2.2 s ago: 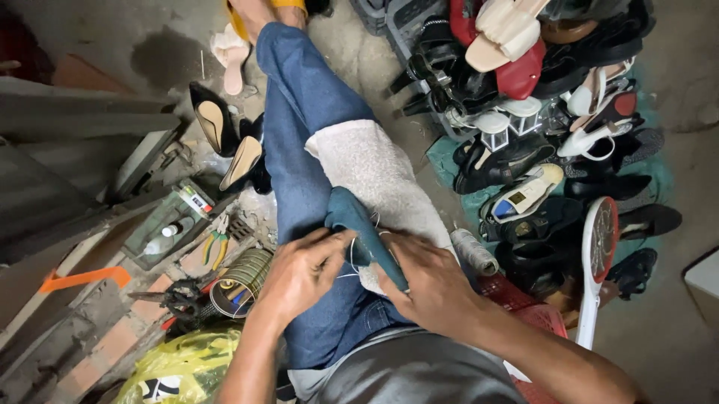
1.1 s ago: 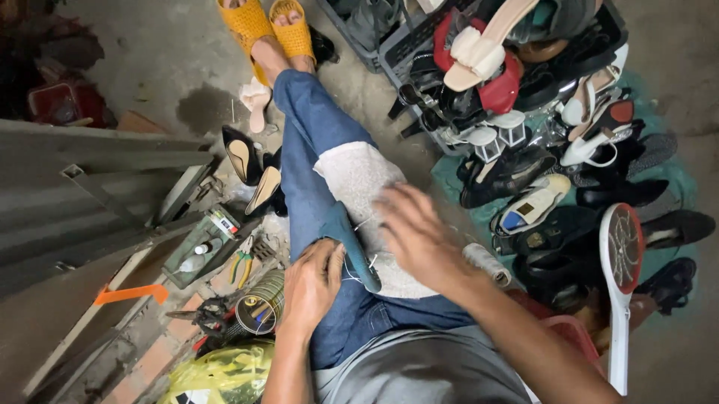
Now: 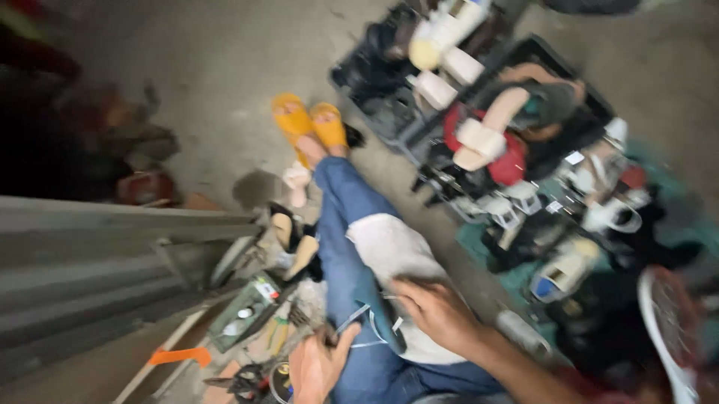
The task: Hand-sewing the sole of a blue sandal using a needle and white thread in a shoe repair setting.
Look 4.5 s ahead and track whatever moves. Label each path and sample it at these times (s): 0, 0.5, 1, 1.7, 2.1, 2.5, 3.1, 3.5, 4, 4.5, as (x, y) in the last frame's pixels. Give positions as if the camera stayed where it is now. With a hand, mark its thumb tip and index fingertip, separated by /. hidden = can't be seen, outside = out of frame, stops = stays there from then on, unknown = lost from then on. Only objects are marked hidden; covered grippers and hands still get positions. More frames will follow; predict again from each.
blue sandal: (377, 309) (392, 290) (381, 285) (374, 284) (377, 283) (375, 280) (370, 283) (370, 285) (360, 289) (372, 280)
sewing awl needle: (343, 325) (377, 299) (323, 336) (347, 328) (362, 304) (253, 379) (244, 364) (353, 326) (353, 331) (365, 324)
white thread: (384, 299) (415, 298) (365, 302) (364, 293) (369, 291) (323, 313) (336, 306) (397, 273) (365, 295) (366, 286)
left hand: (357, 331)/(332, 354) (381, 310)/(379, 290) (338, 329)/(340, 325) (366, 319)/(369, 324) (371, 307)/(366, 300) (268, 383)/(271, 373) (253, 368)/(243, 349) (351, 321)/(358, 308) (358, 323)/(367, 299) (357, 324)/(366, 296)
right hand: (403, 302)/(390, 285) (441, 299)/(427, 302) (400, 305)/(396, 277) (391, 298)/(397, 306) (391, 300)/(399, 308) (396, 301)/(398, 290) (389, 303)/(393, 297) (460, 261)/(466, 282) (402, 320)/(390, 280) (411, 303)/(422, 318)

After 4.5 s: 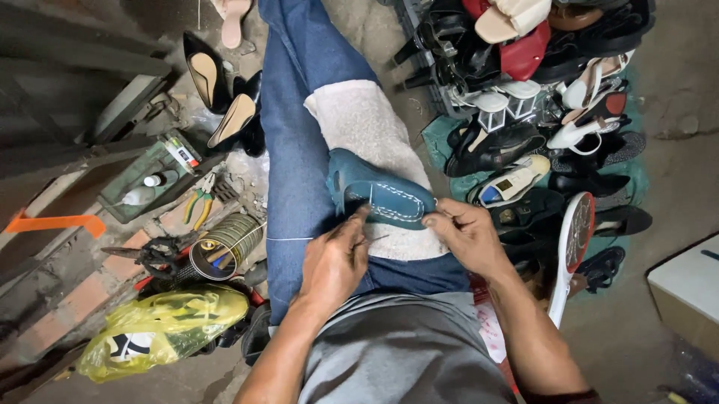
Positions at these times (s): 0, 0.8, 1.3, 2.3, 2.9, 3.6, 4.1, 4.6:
blue sandal: (380, 191) (386, 182) (384, 181) (370, 191) (367, 197) (359, 195) (358, 190) (352, 184)
sewing awl needle: (368, 240) (363, 191) (362, 191) (350, 193) hidden hidden (305, 225) (327, 215)
white thread: (372, 198) (295, 224) (295, 224) (381, 182) (378, 187) (372, 190) (332, 196) (335, 187)
left hand: (359, 240)/(371, 209) (356, 222)/(371, 197) (352, 225)/(369, 198) (349, 198)/(356, 195) (351, 191)/(348, 207) (354, 201)/(336, 214) (324, 227)/(301, 241) (341, 210)/(340, 199)
right hand: (424, 220)/(434, 236) (412, 187)/(412, 202) (412, 186)/(412, 204) (367, 240)/(386, 198) (394, 191)/(397, 189) (387, 201)/(372, 177) (395, 193)/(381, 197) (377, 229)/(368, 177)

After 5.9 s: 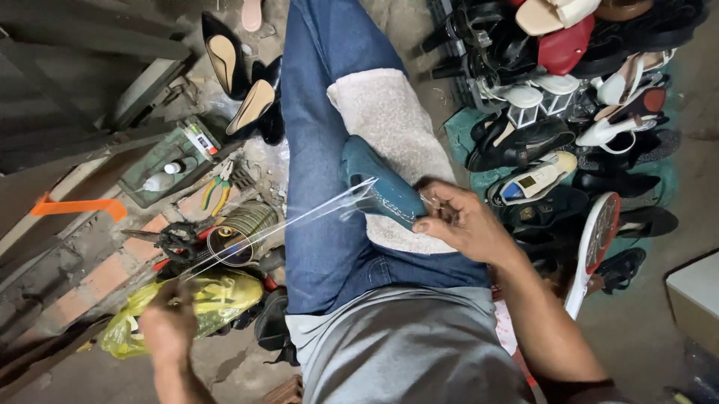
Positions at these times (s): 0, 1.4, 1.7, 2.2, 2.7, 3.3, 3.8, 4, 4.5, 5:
blue sandal: (382, 184) (386, 188) (386, 187) (382, 188) (391, 174) (390, 166) (388, 165) (381, 174) (375, 180) (363, 183)
sewing awl needle: (176, 294) (375, 237) (379, 241) (383, 242) (367, 226) (370, 192) (369, 190) (351, 199) hidden hidden
white thread: (292, 222) (429, 188) (389, 197) (310, 228) (388, 196) (400, 180) (400, 180) (400, 180) (400, 180) (421, 158)
left hand: (194, 289)/(191, 286) (382, 231)/(393, 202) (383, 230)/(393, 200) (387, 231)/(394, 198) (380, 229)/(382, 197) (372, 213)/(384, 186) (363, 218)/(381, 188) (343, 219)/(366, 196) (362, 206)/(384, 187) (355, 198)/(360, 196)
right hand: (420, 227)/(421, 213) (473, 188)/(469, 220) (426, 232)/(419, 182) (425, 234)/(434, 230) (415, 189)/(414, 186) (418, 177)/(421, 195) (415, 180)/(417, 193) (402, 197)/(403, 197) (390, 205)/(397, 187) (418, 167)/(414, 154)

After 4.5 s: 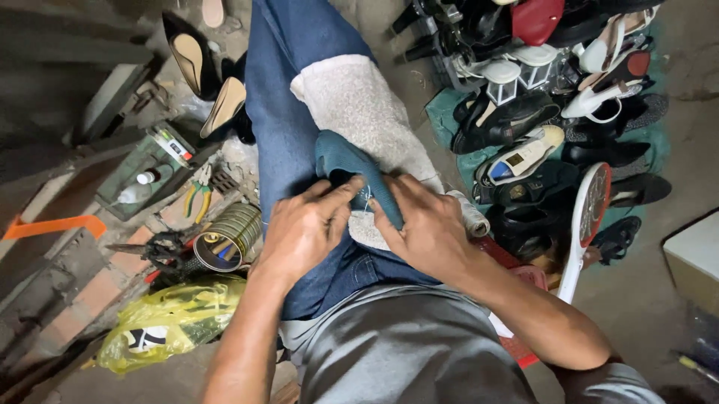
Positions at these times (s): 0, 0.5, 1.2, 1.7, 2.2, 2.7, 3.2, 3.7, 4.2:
blue sandal: (357, 176) (347, 180) (347, 189) (344, 185) (340, 178) (342, 179) (343, 180) (344, 179) (353, 182)
sewing awl needle: hidden hidden hidden (293, 228) (311, 218) (310, 214) (324, 211) (262, 272) (189, 313)
white thread: (368, 202) (376, 161) (369, 182) (359, 178) (324, 192) (333, 200) (340, 195) (306, 219) (311, 207)
left hand: (343, 205)/(366, 184) (337, 197)/(342, 194) (347, 190)/(336, 210) (310, 229)/(289, 243) (314, 220)/(322, 221) (322, 207)/(323, 198) (346, 204)/(341, 205) (281, 278)/(283, 270) (197, 311)/(187, 311)
right hand: (369, 204)/(376, 184) (400, 161)/(394, 147) (372, 181)/(359, 173) (390, 185)/(377, 167) (435, 214)/(419, 218) (369, 237)/(368, 182) (366, 238)/(366, 189) (371, 236)/(367, 188) (449, 159)/(455, 176)

